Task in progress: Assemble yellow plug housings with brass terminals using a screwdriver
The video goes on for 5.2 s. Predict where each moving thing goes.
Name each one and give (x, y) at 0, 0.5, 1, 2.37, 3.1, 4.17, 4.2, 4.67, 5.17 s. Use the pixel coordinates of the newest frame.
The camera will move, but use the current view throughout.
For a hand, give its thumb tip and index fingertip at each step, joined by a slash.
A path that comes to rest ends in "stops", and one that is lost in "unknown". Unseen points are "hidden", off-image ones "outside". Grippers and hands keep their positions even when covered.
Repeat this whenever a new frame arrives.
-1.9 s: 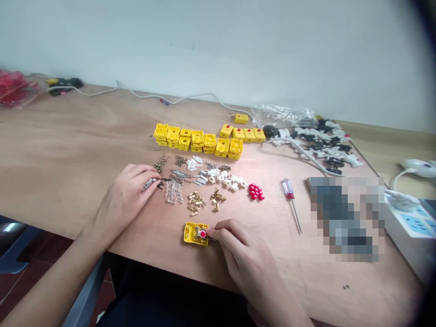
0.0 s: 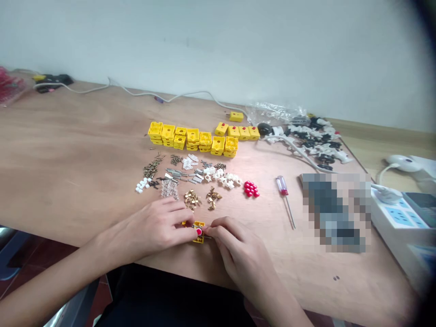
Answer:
screwdriver with purple and red handle: (285, 196) (285, 196) (285, 196) (285, 196) (280, 184) (240, 152) (240, 152) (241, 152) (246, 149)
left hand: (194, 229)/(195, 232) (194, 228)/(194, 233) (197, 229)/(198, 234) (189, 253)/(198, 242) (184, 243)/(199, 236) (185, 244)/(200, 241) stops
right hand: (218, 231)/(204, 233) (218, 230)/(205, 233) (220, 229)/(206, 235) (223, 229)/(207, 233) (277, 179)/(275, 166) (249, 147)/(251, 130) (248, 147)/(251, 131) (250, 148)/(253, 133) (258, 148)/(262, 124)

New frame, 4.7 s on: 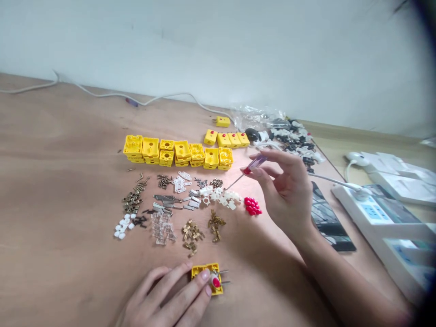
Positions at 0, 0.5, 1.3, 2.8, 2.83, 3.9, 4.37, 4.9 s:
yellow plug housing base with red button: (207, 280) (210, 276) (214, 269) (211, 268) (211, 268) (221, 271) (222, 270) (224, 269)
screwdriver with purple and red handle: (245, 174) (255, 175) (244, 253) (240, 270) (240, 273) hidden hidden hidden
right hand: (256, 170)/(260, 154) (272, 174)/(284, 151) (262, 253)/(285, 247) (256, 274)/(277, 299) (257, 279)/(276, 306) unknown

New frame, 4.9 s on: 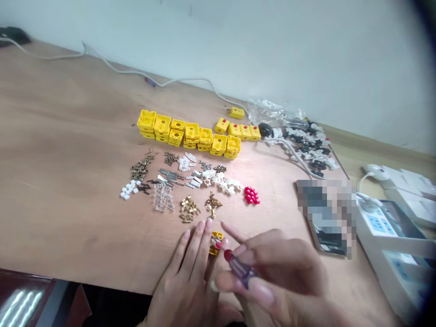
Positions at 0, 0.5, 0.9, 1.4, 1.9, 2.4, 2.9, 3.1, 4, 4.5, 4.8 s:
screwdriver with purple and red handle: hidden (241, 249) (244, 243) (240, 247) (236, 244) (236, 239) (236, 247) (243, 249) (237, 245) (237, 253) (243, 241)
left hand: (225, 277)/(222, 241) (245, 307)/(224, 246) (244, 303)/(225, 242) (246, 306)/(225, 244) (245, 305)/(224, 242) (246, 305)/(225, 244) (244, 301)/(225, 241) (244, 302)/(225, 243) (244, 302)/(224, 244) (241, 296)/(223, 248) (242, 303)/(225, 242)

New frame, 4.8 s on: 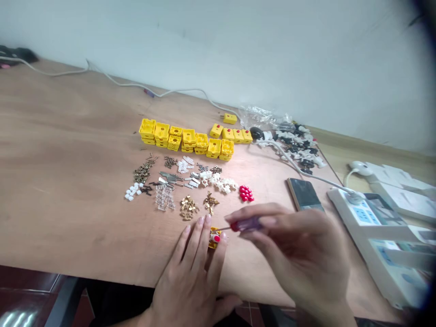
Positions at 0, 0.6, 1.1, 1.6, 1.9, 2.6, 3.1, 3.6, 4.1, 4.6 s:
screwdriver with purple and red handle: (236, 226) (244, 162) (252, 164) (258, 209) (250, 225) (250, 232) (253, 232) (252, 230) (252, 230) (251, 234)
right hand: (252, 227)/(279, 223) (252, 158)/(269, 152) (260, 159)/(280, 152) (276, 204)/(301, 198) (266, 221)/(287, 215) (268, 230)/(291, 223) (270, 230)/(294, 224) (270, 230)/(294, 224) (269, 229)/(295, 223) (265, 237)/(295, 233)

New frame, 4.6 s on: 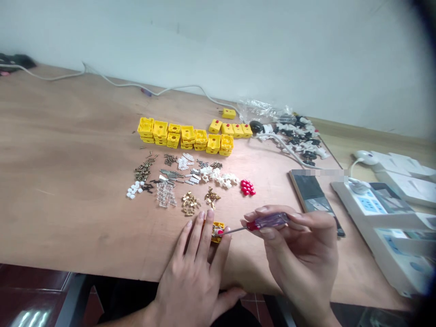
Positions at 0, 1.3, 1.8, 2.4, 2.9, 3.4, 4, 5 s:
screwdriver with purple and red handle: (251, 226) (246, 239) (245, 247) (245, 243) (239, 243) (243, 237) (241, 241) (247, 235)
left hand: (244, 289)/(229, 231) (237, 289)/(226, 233) (238, 282)/(219, 235) (241, 283)/(217, 233) (242, 287)/(214, 231) (243, 289)/(213, 232) stops
right hand: (265, 229)/(295, 223) (241, 245)/(287, 243) (240, 253)/(286, 256) (250, 250)/(284, 246) (246, 248)/(275, 248) (245, 243)/(278, 245) (246, 248)/(271, 249) (242, 240)/(286, 235)

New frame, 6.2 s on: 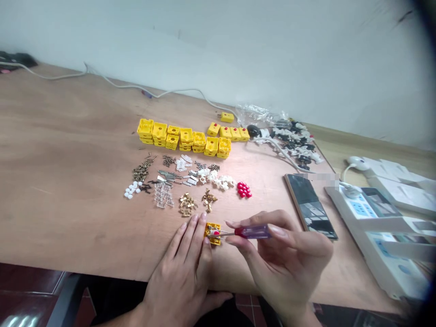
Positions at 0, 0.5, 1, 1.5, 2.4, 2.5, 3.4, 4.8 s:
screwdriver with purple and red handle: (240, 232) (238, 237) (240, 240) (270, 231) hidden hidden (261, 219) (261, 219)
yellow plug housing cover: (145, 125) (145, 125) (145, 125) (145, 125) hidden hidden (213, 238) (221, 235)
left hand: (234, 285)/(211, 235) (237, 284)/(210, 239) (236, 285)/(208, 233) (229, 278)/(213, 233) (173, 129)/(174, 129) (173, 131)/(173, 131) (203, 238)/(206, 249) (210, 241)/(223, 228)
right hand: (237, 235)/(277, 227) (241, 246)/(264, 240) (242, 244)/(266, 243) (267, 239)/(284, 232) (257, 224)/(239, 215) (258, 225)/(240, 215) (240, 243)/(232, 230) (227, 236)/(219, 230)

